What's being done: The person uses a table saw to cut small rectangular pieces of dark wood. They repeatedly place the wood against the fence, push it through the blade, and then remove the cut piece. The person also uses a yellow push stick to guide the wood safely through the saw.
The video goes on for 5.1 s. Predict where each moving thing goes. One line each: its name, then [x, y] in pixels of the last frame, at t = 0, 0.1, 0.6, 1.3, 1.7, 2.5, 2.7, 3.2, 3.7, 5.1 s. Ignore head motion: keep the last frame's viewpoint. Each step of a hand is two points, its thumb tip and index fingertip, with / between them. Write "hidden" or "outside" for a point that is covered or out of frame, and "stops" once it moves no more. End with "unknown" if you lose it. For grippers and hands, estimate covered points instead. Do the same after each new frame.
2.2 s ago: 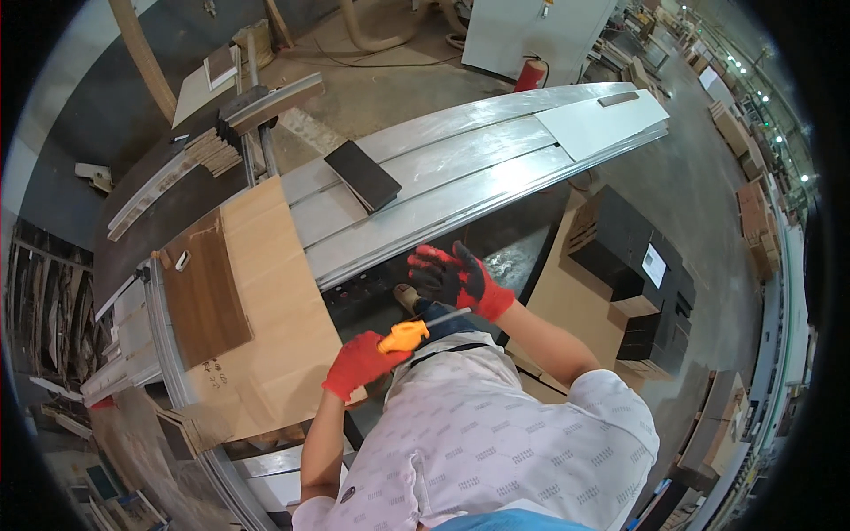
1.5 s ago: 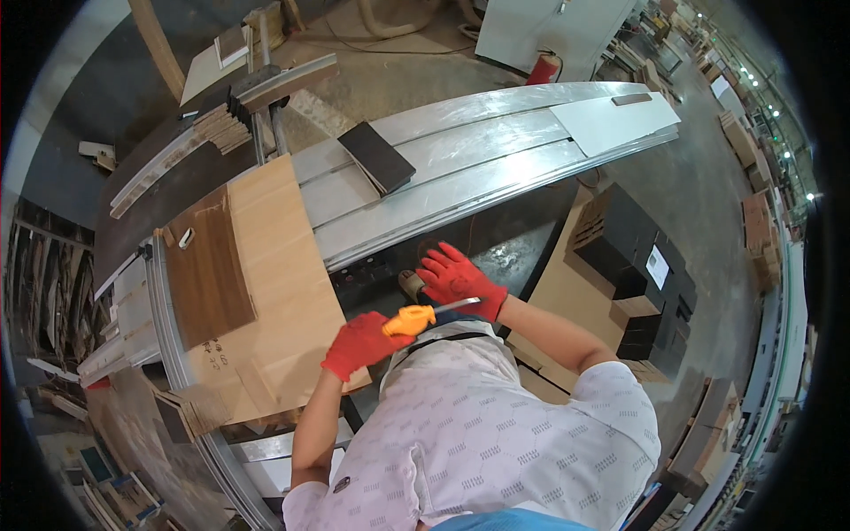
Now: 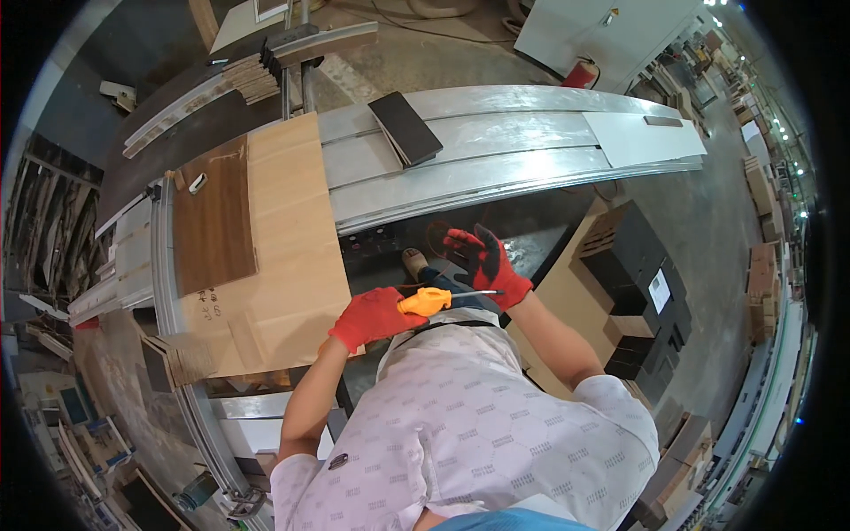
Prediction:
orange air blow gun: [426, 301] [429, 308] [419, 305] [413, 242] [431, 264] [405, 282] [399, 270] [380, 277] [393, 273] [565, 227]
left hand: [425, 324]/[396, 312] [424, 325]/[395, 312] [420, 327]/[390, 316] [420, 256]/[410, 240] [264, 247]/[288, 214] [315, 239]/[318, 240] [313, 243]/[311, 245] [317, 263]/[318, 262] [317, 239]/[324, 237] [271, 271]/[284, 290]
right hand: [479, 227]/[451, 232] [484, 226]/[453, 231] [509, 214]/[465, 211] [422, 286]/[418, 239] [434, 273]/[429, 266] [404, 298]/[405, 280] [400, 297]/[406, 276] [380, 301]/[394, 277] [390, 291]/[399, 275] [558, 224]/[541, 240]

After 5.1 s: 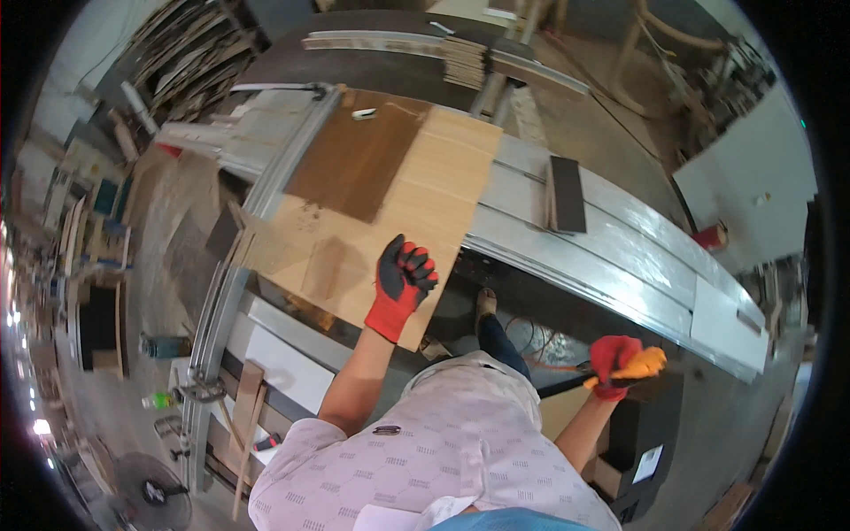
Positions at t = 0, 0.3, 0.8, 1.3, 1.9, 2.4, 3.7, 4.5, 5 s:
orange air blow gun: [640, 365] [615, 368] [636, 294] [648, 227] [641, 212] hidden hidden hidden hidden
left hand: [400, 235]/[400, 258] [410, 237]/[420, 254] [416, 239]/[429, 236] [453, 262]/[458, 258] [496, 257]/[490, 252] [385, 268]/[377, 266] [291, 255]/[289, 258] [279, 257]/[274, 256] [273, 254]/[268, 256]
right hand: [638, 359]/[617, 362] [627, 379]/[603, 375] [645, 297]/[636, 292] [646, 226]/[645, 229] [636, 200]/[639, 200] [435, 236]/[433, 241] [415, 290]/[417, 287] stops

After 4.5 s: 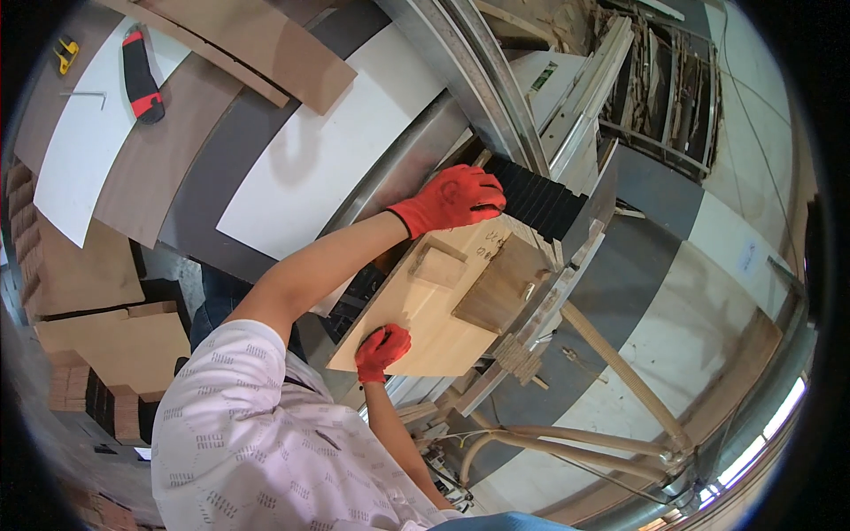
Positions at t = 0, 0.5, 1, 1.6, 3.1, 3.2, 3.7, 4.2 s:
dark rectangular wood board: hidden hidden hidden hidden [415, 423] [415, 426] [439, 406] [519, 294]
left hand: [493, 214]/[497, 206] [506, 224]/[508, 214] [521, 230]/[521, 219] [534, 258]/[570, 215] [398, 396]/[430, 389] [407, 403]/[436, 398] [480, 332]/[495, 324] [521, 279]/[531, 278]
right hand: [382, 330]/[383, 330] [381, 331]/[382, 330] [380, 330]/[382, 329] [376, 327]/[378, 326] [395, 406]/[404, 415] [395, 409]/[404, 418] [428, 402]/[430, 394] [512, 302]/[513, 298]

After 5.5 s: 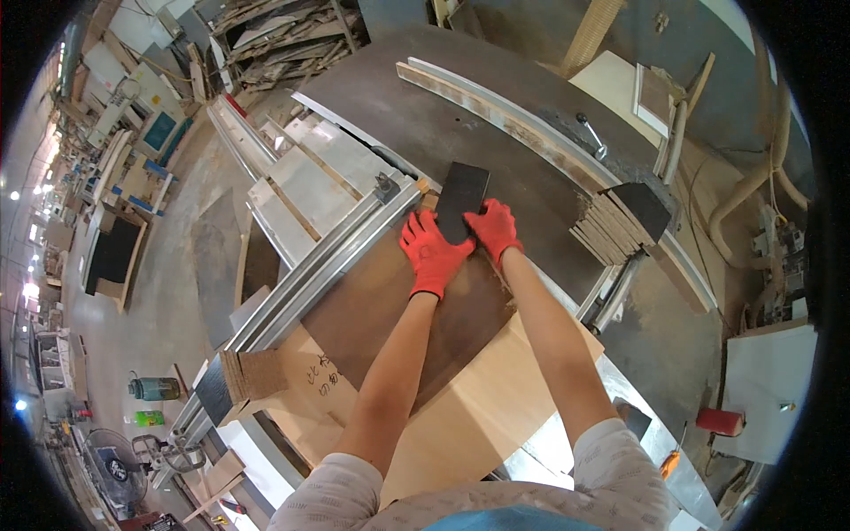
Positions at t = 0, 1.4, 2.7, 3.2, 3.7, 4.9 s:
dark rectangular wood board: [461, 202] [431, 180] [409, 170] [422, 169] [512, 127] [681, 210]
small dark cut wood piece: hidden hidden hidden [448, 200] [431, 200] [426, 201]
sliding saw table with fence and plywood jig: [418, 385] [415, 359] [409, 340] [400, 344] [408, 351] [407, 348]
left hand: [467, 239]/[429, 212] [453, 219]/[421, 204] [442, 209]/[404, 188] [445, 208]/[409, 190] [439, 206]/[407, 190] [312, 229]/[294, 234]
right hand: [469, 211]/[481, 202] [311, 265]/[309, 231] [326, 213]/[316, 193] [470, 167]/[438, 161] [555, 185]/[560, 139] [586, 365]/[599, 349]

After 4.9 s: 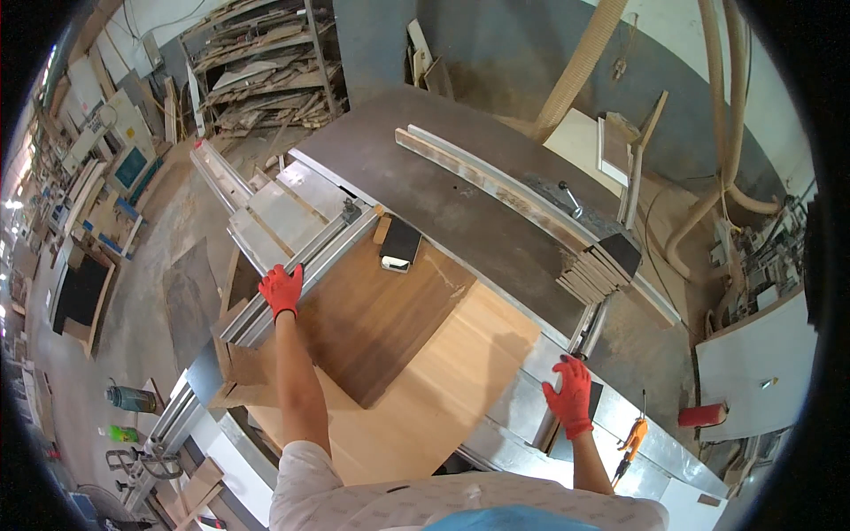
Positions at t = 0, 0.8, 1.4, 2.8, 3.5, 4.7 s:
small dark cut wood piece: [400, 242] [400, 242] [400, 242] [470, 383] [228, 365] [244, 354]
dark rectangular wood board: [575, 419] [578, 418] [586, 422] [595, 418] stops
sliding saw table with fence and plywood jig: [385, 378] [383, 386] [423, 395] stops
left hand: [299, 267]/[282, 271] [303, 270]/[284, 274] [418, 280]/[386, 263] [491, 435]/[490, 412] [250, 406]/[223, 382] [254, 390]/[227, 339]
right hand: [549, 385]/[559, 370] [559, 412]/[579, 399] [571, 416]/[589, 405] [576, 401]/[593, 395] [581, 401]/[599, 396] [578, 409]/[602, 399]

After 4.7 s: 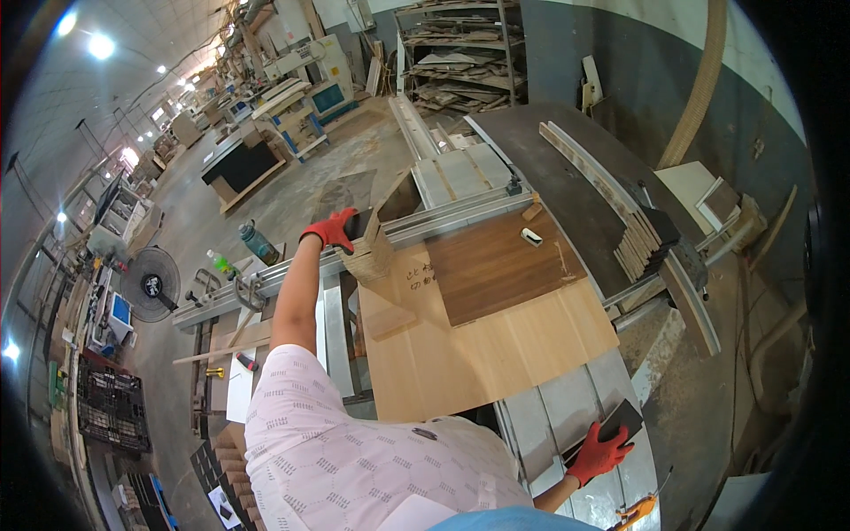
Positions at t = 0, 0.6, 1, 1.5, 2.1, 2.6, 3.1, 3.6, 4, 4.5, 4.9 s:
dark rectangular wood board: [607, 435] [626, 440] [597, 326] [573, 227] [553, 220] [563, 222] [554, 215] [552, 211] [547, 207] [543, 201] [537, 192]
sliding saw table with fence and plywood jig: [465, 323] [465, 323] [465, 323] [465, 323] [465, 323] [465, 323] [476, 319] [481, 318] [478, 313] [476, 301] [470, 291]
left hand: [348, 251]/[352, 209] [369, 243]/[369, 188] [492, 274]/[493, 230] [524, 246]/[516, 225] [552, 243]/[529, 217] [562, 243]/[540, 214] [557, 242]/[538, 216] [554, 237]/[536, 214] [550, 233]/[532, 210] [546, 225]/[527, 203] [540, 216]/[521, 195]
right hand: [600, 427]/[627, 427] [613, 448]/[636, 451] [613, 340]/[610, 339] [577, 228]/[577, 232] [562, 229]/[571, 241] [567, 235]/[576, 239] [436, 219]/[444, 200] [434, 223]/[444, 210] [433, 220]/[442, 208] [432, 214]/[440, 201] [428, 206]/[437, 193]

